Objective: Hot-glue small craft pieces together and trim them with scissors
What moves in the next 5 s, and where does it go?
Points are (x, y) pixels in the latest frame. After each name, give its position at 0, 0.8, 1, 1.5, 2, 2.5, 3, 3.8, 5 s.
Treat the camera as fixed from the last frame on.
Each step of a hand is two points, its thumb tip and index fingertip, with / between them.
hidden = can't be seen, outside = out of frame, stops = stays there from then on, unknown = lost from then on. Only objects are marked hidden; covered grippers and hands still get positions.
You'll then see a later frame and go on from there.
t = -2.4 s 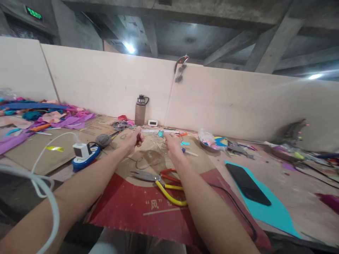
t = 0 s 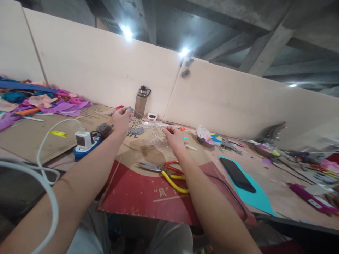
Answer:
small teal craft piece with gray yarn: (130, 111) (144, 116) (144, 116) (147, 121) (149, 123) (150, 124) (149, 123) (148, 123) (150, 125)
blue hot glue gun: hidden (176, 141) (183, 130) (170, 125) (167, 126) (166, 127) (167, 127) (168, 127) (174, 142)
left hand: (131, 109)/(131, 109) (144, 115)/(143, 115) (145, 116)/(143, 117) (149, 121)/(146, 122) (150, 122)/(148, 123) (150, 122)/(148, 124) (150, 122)/(148, 123) (150, 122)/(147, 123) (153, 123)/(149, 124)
right hand: (164, 128)/(164, 131) (176, 146)/(177, 148) (179, 138)/(179, 138) (167, 135)/(167, 131) (166, 136)/(165, 129) (164, 136)/(164, 128) (164, 136)/(165, 128) (165, 135)/(166, 127) (179, 138)/(180, 140)

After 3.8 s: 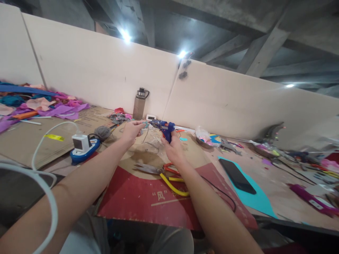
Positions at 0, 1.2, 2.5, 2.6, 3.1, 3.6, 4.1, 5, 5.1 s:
small teal craft piece with gray yarn: (146, 125) (148, 127) (158, 138) (158, 138) (158, 132) (158, 132) (156, 129) (159, 131) (159, 131)
blue hot glue gun: (166, 128) (173, 144) hidden hidden hidden hidden hidden hidden hidden
left hand: (148, 124)/(145, 126) (151, 126)/(147, 127) (159, 134)/(155, 139) (158, 134)/(156, 138) (157, 133)/(155, 134) (159, 134)/(155, 134) (157, 130)/(154, 130) (164, 136)/(162, 133) (164, 136)/(162, 133)
right hand: (163, 137)/(164, 129) (177, 140)/(178, 142) (162, 134)/(159, 132) (162, 134)/(160, 132) (163, 132)/(161, 135) (162, 130)/(161, 137) (162, 133)/(161, 135) (164, 129)/(164, 136) (164, 129)/(163, 136)

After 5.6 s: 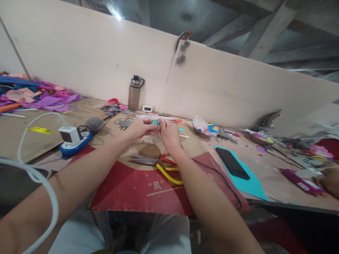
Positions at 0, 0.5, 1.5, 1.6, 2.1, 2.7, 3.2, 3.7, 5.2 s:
left hand: (160, 126)/(157, 126) (159, 127)/(157, 127) (154, 123)/(152, 124) (153, 122)/(151, 123) (157, 124)/(156, 122) (154, 120)/(152, 124) (155, 122)/(154, 122) (154, 120)/(154, 120) (156, 119)/(155, 118)
right hand: (160, 118)/(159, 127) (158, 119)/(157, 128) (157, 122)/(157, 121) (156, 123)/(156, 122) (158, 122)/(158, 123) (158, 122)/(158, 122) (158, 122)/(157, 121) (158, 122)/(154, 120) (157, 120)/(155, 123)

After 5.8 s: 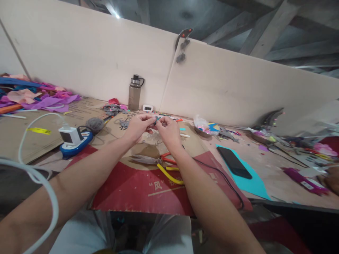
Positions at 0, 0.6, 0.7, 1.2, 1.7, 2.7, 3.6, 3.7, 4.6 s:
small teal craft piece with gray yarn: (157, 119) (156, 119) (155, 120) (155, 119) (156, 122) (145, 118) (139, 110) (143, 114) (143, 115)
left hand: (158, 119)/(157, 120) (156, 118)/(155, 120) (156, 117)/(155, 121) (157, 118)/(155, 120) (157, 120)/(155, 122) (145, 115)/(145, 117) (140, 108)/(139, 110) (141, 110)/(141, 112) (141, 113)/(140, 113)

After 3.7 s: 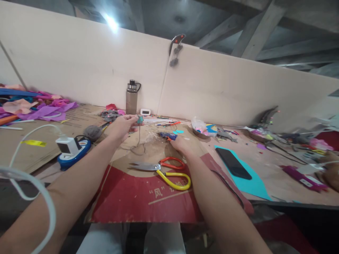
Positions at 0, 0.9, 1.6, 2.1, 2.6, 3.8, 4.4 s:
blue hot glue gun: hidden (163, 122) (161, 123) (161, 123) (162, 123) (170, 132) (173, 143)

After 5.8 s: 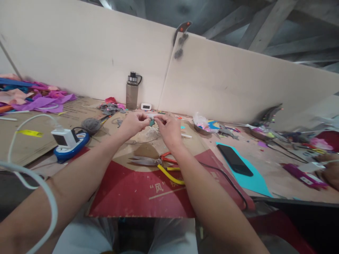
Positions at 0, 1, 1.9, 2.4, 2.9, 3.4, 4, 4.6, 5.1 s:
small teal craft piece with gray yarn: (151, 122) (151, 128) (150, 122) (152, 121) (152, 123) (153, 122) (155, 123) (152, 124) (145, 118)
left hand: (152, 122)/(150, 124) (153, 129)/(152, 128) (152, 121)/(150, 122) (153, 121)/(151, 122) (155, 121)/(152, 122) (155, 121)/(153, 122) (154, 117)/(155, 120) (155, 118)/(154, 121) (145, 116)/(144, 118)
right hand: (156, 118)/(153, 118) (156, 123)/(154, 125) (155, 121)/(157, 125) (155, 120)/(155, 118) (155, 121)/(155, 122) (155, 120)/(155, 122) (158, 122)/(162, 124) (156, 122)/(156, 124) (150, 124)/(151, 123)

